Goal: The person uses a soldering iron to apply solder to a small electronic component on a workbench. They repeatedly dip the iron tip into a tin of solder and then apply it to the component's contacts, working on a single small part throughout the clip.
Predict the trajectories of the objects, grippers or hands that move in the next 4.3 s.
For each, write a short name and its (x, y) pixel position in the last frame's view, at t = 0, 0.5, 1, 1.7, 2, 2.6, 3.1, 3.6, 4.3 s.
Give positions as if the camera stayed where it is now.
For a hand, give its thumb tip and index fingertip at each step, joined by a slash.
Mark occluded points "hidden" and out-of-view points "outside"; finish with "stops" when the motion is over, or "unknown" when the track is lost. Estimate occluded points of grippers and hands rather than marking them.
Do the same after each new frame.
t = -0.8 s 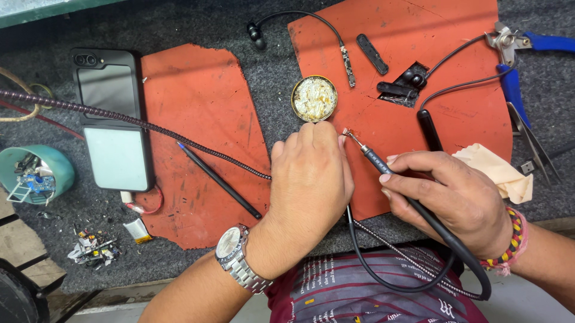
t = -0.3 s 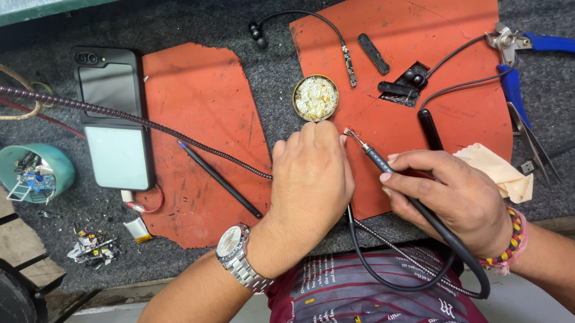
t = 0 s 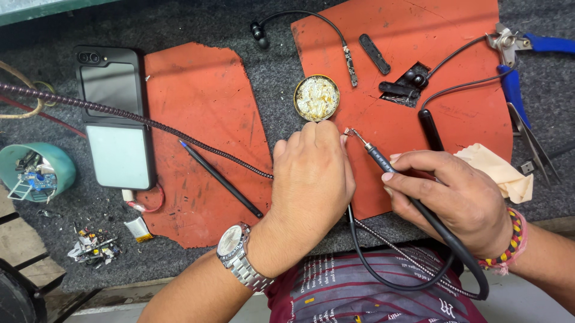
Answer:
black soldering iron: (403, 186) (402, 186) (402, 186) (400, 186) (405, 185) (386, 125) (383, 120) (383, 112) (373, 119)
right hand: (394, 192)/(392, 176) (391, 193)/(389, 177) (392, 193)/(389, 178) (391, 195)/(387, 178) (397, 190)/(394, 175) (373, 136)/(374, 118) (373, 126)/(373, 112) (375, 117)/(374, 103) (365, 132)/(363, 116)

